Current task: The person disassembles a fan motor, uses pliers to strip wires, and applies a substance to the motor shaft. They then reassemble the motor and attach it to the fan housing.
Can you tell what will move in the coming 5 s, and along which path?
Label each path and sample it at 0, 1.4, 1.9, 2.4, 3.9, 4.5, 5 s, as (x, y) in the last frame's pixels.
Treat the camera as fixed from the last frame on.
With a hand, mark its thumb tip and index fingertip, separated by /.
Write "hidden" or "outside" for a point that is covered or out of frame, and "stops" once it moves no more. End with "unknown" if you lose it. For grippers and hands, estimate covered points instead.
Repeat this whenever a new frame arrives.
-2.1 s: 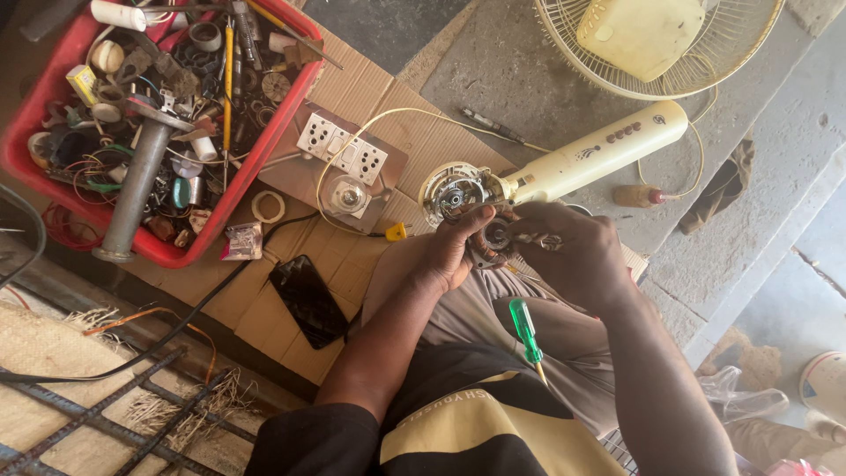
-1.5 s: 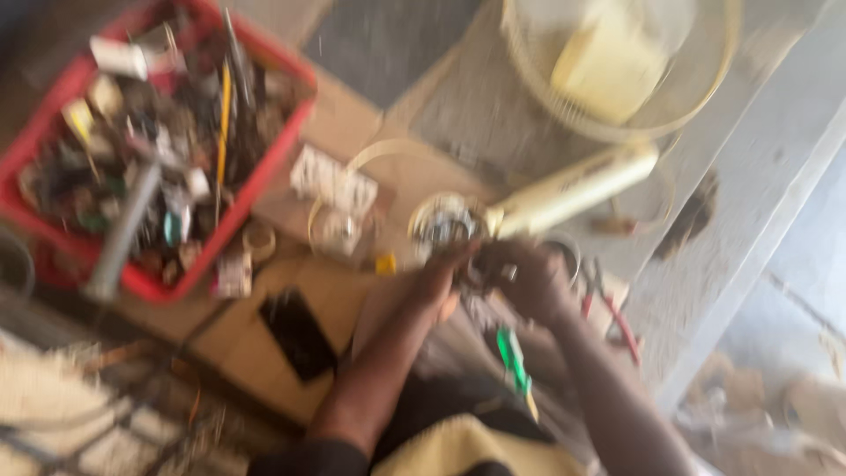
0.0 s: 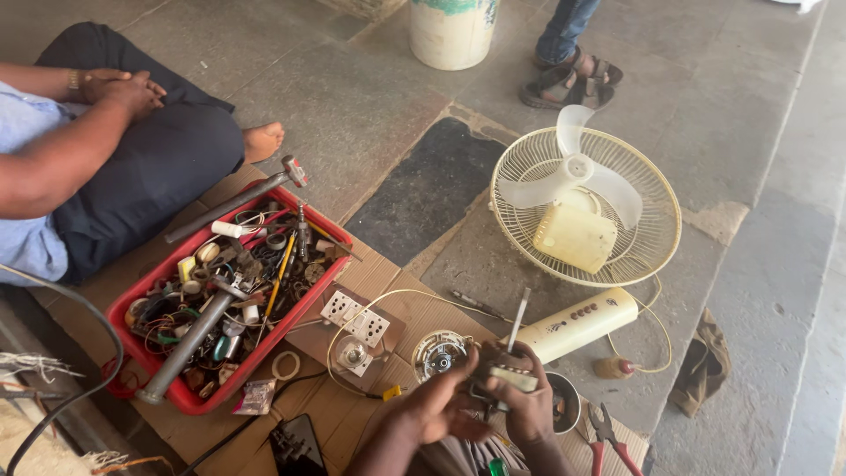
fan motor with steel shaft: (504, 376) (448, 311) (616, 427) (522, 424) (579, 457) (533, 458) (508, 407)
cream fan stand with round motor housing: (531, 342) (531, 342) (490, 293) (500, 285) (520, 289) (512, 277) (513, 275)
left hand: (478, 345)/(503, 382) (443, 275)/(439, 268) (499, 251)/(492, 222) (553, 270)/(549, 225) (568, 257)/(534, 194) (561, 211)/(525, 184) (564, 217)/(538, 196)
right hand: (482, 367)/(503, 322) (441, 332)/(457, 290) (640, 467)/(601, 368) (538, 458)/(513, 366) outside/(575, 405) outside/(526, 409) (505, 433)/(522, 365)

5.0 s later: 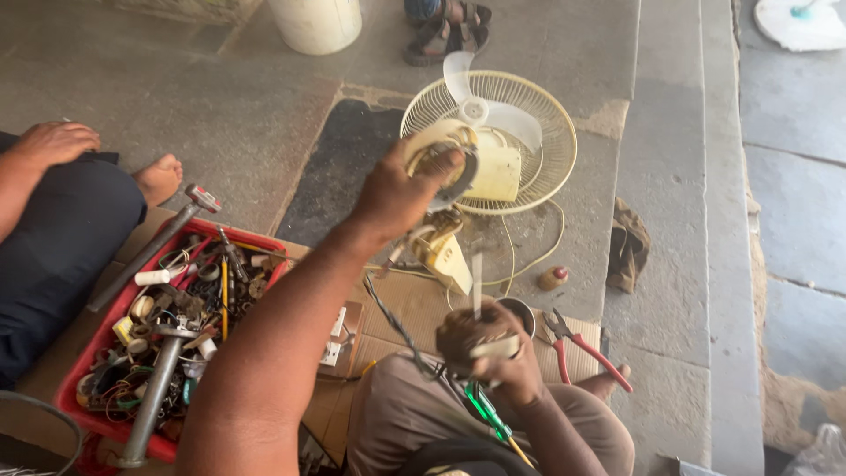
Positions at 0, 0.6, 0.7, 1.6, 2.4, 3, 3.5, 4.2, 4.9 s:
fan motor with steel shaft: (477, 341) (479, 321) (483, 317) (496, 320) (451, 309) (428, 284) (465, 360) (529, 379) (557, 390)
cream fan stand with round motor housing: (443, 225) (452, 237) (450, 234) (471, 243) (427, 226) (412, 239) (396, 263) (374, 295) (450, 297)
left hand: (460, 155)/(438, 146) (466, 180)/(454, 136) (467, 187)/(462, 152) (494, 213)/(492, 177) (434, 208)/(431, 177) (409, 180)/(410, 148) unknown
right hand: (479, 363)/(481, 302) (497, 327)/(477, 293) (499, 319)/(477, 288) (509, 314)/(484, 290) (456, 311)/(444, 284) (416, 289)/(416, 263) (454, 389)/(444, 354) (555, 387)/(511, 355) (584, 397)/(550, 354)

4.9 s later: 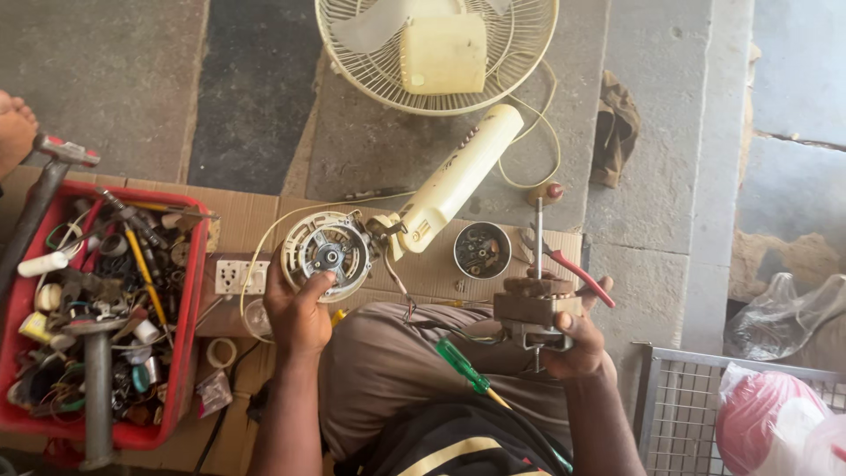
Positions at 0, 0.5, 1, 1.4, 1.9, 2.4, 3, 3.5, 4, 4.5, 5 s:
fan motor with steel shaft: (537, 309) (502, 284) (476, 262) (447, 288) (405, 320) (412, 304) (474, 275) (481, 269) (481, 264) stops
cream fan stand with round motor housing: (416, 225) (453, 192) stops
small oil bottle with red cap: (546, 194) (546, 194) (546, 194) (546, 194) (546, 194) (566, 180) (548, 209) (525, 214) (519, 217) (524, 216) (525, 206)
left hand: (329, 270)/(302, 231) (380, 224)/(362, 205) (423, 258)/(449, 258) (414, 265)/(445, 258) (364, 281)/(404, 265) (374, 259)/(414, 257) (420, 243)/(479, 248) (426, 234)/(493, 240) (428, 232)/(491, 237) (430, 231)/(489, 234) (435, 232)/(496, 241)
right hand: (565, 318)/(529, 270) (496, 291)/(497, 233) (463, 303)/(481, 233) (484, 322)/(488, 239) (559, 198)/(518, 216) (565, 182)/(531, 185) (597, 213)/(568, 196) (572, 210)/(569, 182) (564, 213)/(567, 185) (567, 214)/(573, 180) (570, 203)/(578, 171)

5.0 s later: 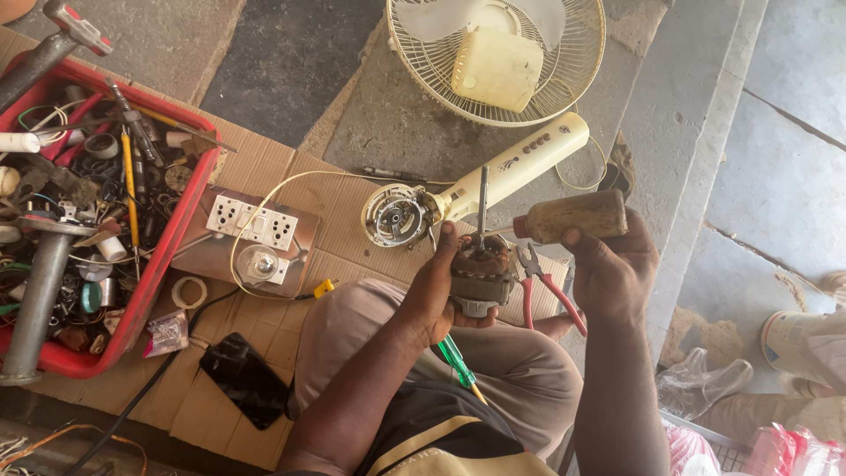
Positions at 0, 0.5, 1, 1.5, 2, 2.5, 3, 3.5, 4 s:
fan motor with steel shaft: (481, 271) (484, 273) (486, 275) (484, 276) (407, 304) (398, 313) (399, 310) (390, 312) (431, 315)
small oil bottle with red cap: (572, 217) (592, 196) (613, 178) (626, 173) (476, 219) (452, 224) (452, 222) (494, 223) (527, 218)
left hand: (443, 227)/(493, 252) (451, 226)/(500, 251) (454, 229)/(494, 252) (457, 233)/(491, 253) (377, 275)/(412, 277) (365, 285)/(405, 283) (368, 277)/(414, 279) (359, 275)/(402, 275) (408, 283)/(435, 287)
right hand: (578, 233)/(590, 207) (597, 212)/(611, 187) (617, 196)/(633, 168) (639, 182)/(615, 161) (482, 209)/(468, 207) (450, 211)/(465, 214) (449, 208)/(464, 206) (514, 204)/(491, 201) (531, 197)/(518, 201)

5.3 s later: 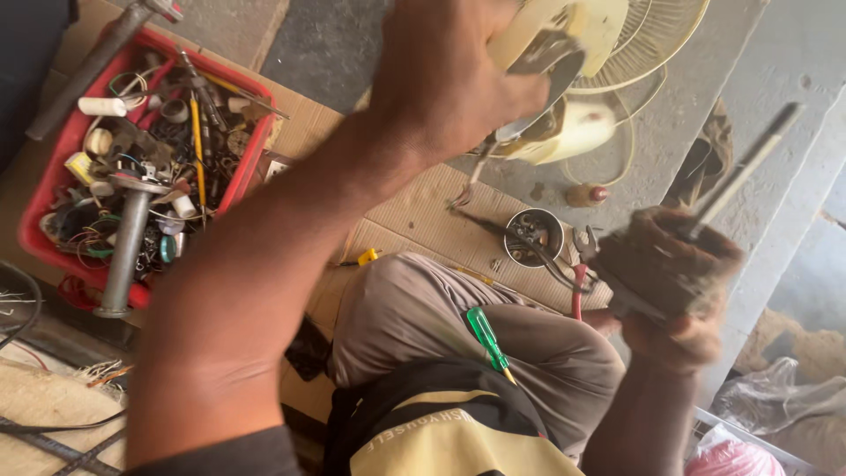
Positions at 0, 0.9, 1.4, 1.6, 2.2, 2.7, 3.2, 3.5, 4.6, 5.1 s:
fan motor with steel shaft: (668, 264) (635, 306) (594, 299) (586, 283) (602, 272) (582, 263) (583, 256) (578, 241) (553, 200) (549, 221)
cream fan stand with round motor housing: (549, 106) (504, 128) (478, 155) (483, 160) (499, 177) (522, 146) (520, 137) (508, 148) (509, 124) (501, 135)
left hand: (539, 85)/(526, 50) (561, 92)/(555, 16) (535, 126)/(523, 36) (547, 139)/(528, 59) (588, 157)/(566, 65) (607, 145)/(564, 63) (602, 144)/(554, 57) (602, 121)/(555, 40) (583, 43)/outside (587, 63)/(569, 16)
right hand: (678, 329)/(665, 245) (650, 375)/(627, 251) (592, 349)/(611, 245) (592, 334)/(618, 232) (584, 320)/(631, 224) (598, 291)/(586, 218) (545, 297)/(612, 208) (603, 260)/(623, 201) (657, 193)/(535, 164) (629, 207)/(523, 176)

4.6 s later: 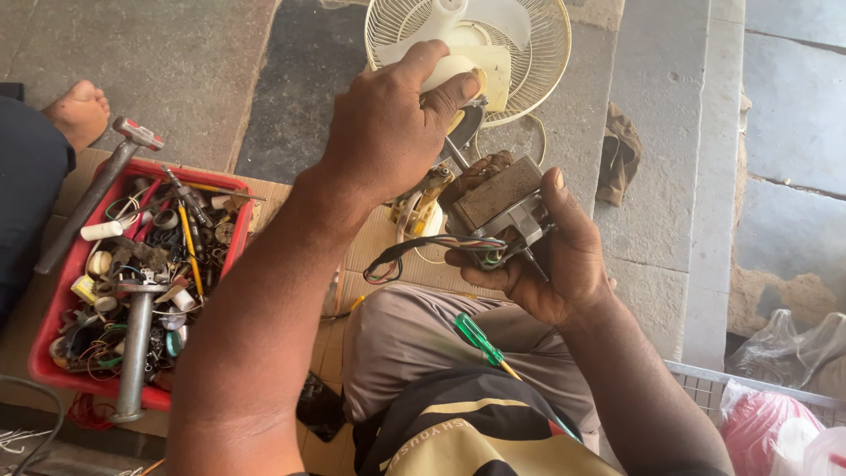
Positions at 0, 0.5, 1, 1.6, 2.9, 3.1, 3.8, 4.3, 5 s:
fan motor with steel shaft: (497, 201) (499, 218) (511, 216) (528, 197) (551, 215) (549, 216) (510, 202) (506, 152) (496, 183)
cream fan stand with round motor housing: (443, 152) (440, 161) (461, 153) (497, 165) (518, 178) (518, 180) (460, 179) (440, 182) (434, 186)
left hand: (474, 81)/(446, 53) (481, 92)/(461, 67) (519, 119)/(504, 91) (542, 127)/(531, 111) (563, 136)/(546, 111) (561, 143)/(545, 111) (501, 152)/(490, 115) (472, 103)/(454, 75) (476, 128)/(429, 147)
right hand: (567, 170)/(476, 179) (549, 185)/(469, 191) (563, 181)/(482, 188) (579, 167)/(506, 172) (609, 174)/(518, 182) (606, 178)/(516, 189) (579, 147)/(488, 167) (530, 234)/(546, 110) (483, 235)/(499, 118)

